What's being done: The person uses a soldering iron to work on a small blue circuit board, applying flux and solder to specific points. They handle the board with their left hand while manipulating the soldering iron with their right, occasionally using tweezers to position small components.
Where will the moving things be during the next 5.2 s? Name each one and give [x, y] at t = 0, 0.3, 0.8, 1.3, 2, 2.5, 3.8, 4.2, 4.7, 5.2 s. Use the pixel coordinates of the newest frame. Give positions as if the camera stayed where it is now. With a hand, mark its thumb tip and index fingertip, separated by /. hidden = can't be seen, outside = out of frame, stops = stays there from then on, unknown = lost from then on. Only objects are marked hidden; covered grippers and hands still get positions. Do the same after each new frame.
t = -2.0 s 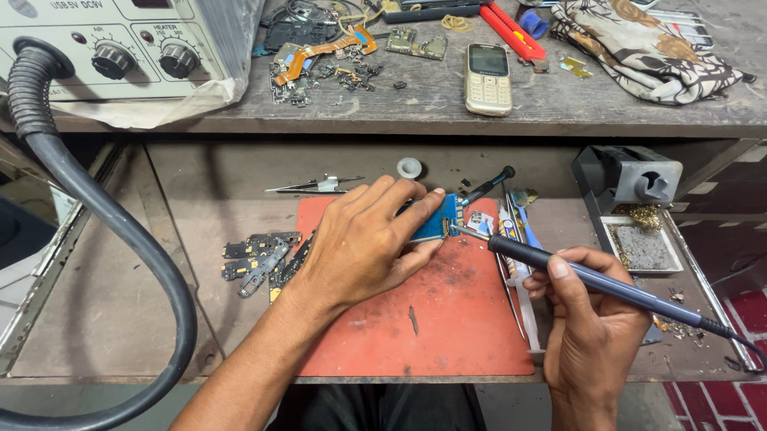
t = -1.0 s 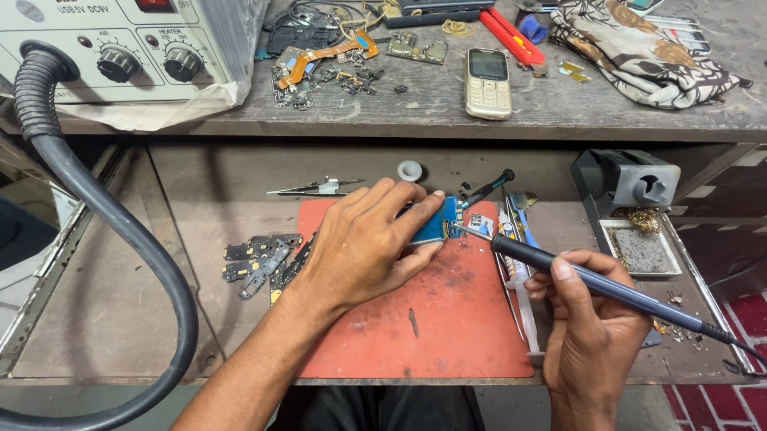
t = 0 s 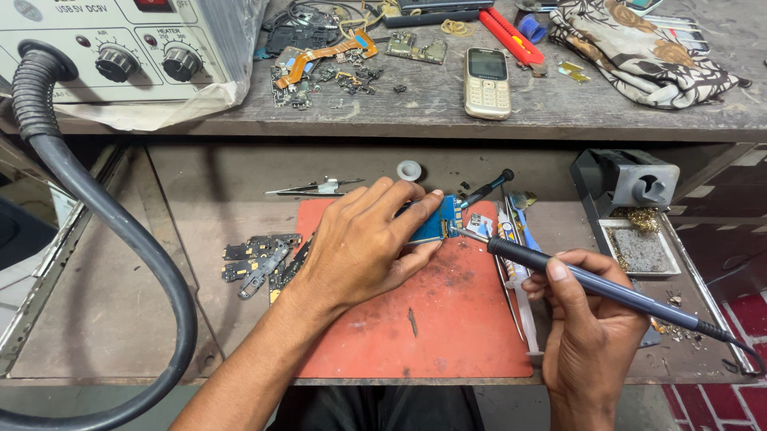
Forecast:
blue and black soldering iron: [588, 281] [588, 281] [588, 281] [584, 282] [587, 283] [610, 280] [621, 279] [622, 281] [623, 295] [561, 313]
left hand: [435, 250]/[440, 196] [435, 249]/[440, 196] [434, 248]/[440, 195] [433, 249]/[438, 195] [430, 244]/[435, 192] [433, 241]/[424, 185] [435, 243]/[426, 188] [435, 242]/[427, 187] [438, 242]/[430, 189] [437, 236]/[421, 182]
right hand: [553, 266]/[560, 256] [554, 265]/[561, 256] [553, 265]/[560, 256] [547, 266]/[558, 257] [550, 266]/[558, 259] [609, 257]/[591, 276] [633, 260]/[612, 279] [626, 263]/[613, 275] [612, 276]/[620, 280] [548, 290]/[560, 295]

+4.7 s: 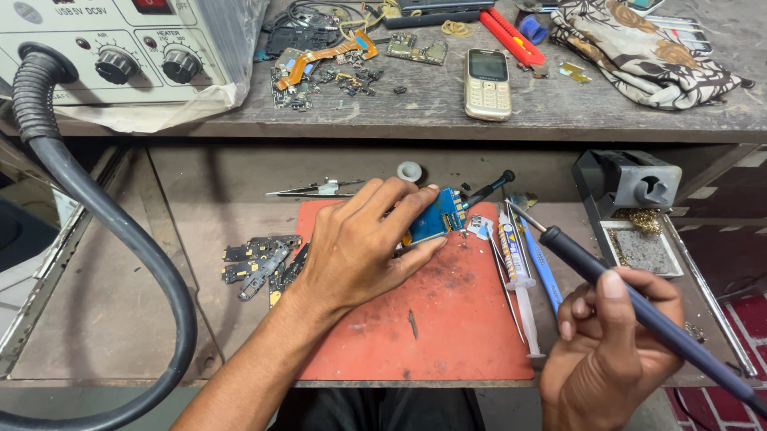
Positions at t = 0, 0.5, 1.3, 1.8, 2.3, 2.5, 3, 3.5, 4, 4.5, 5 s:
blue and black soldering iron: [626, 297] [563, 315] [595, 304] [576, 304] [566, 300] stops
right hand: [614, 278]/[623, 282] [551, 292]/[563, 297] [587, 280]/[592, 287] [555, 283]/[569, 285] [542, 281]/[560, 282] stops

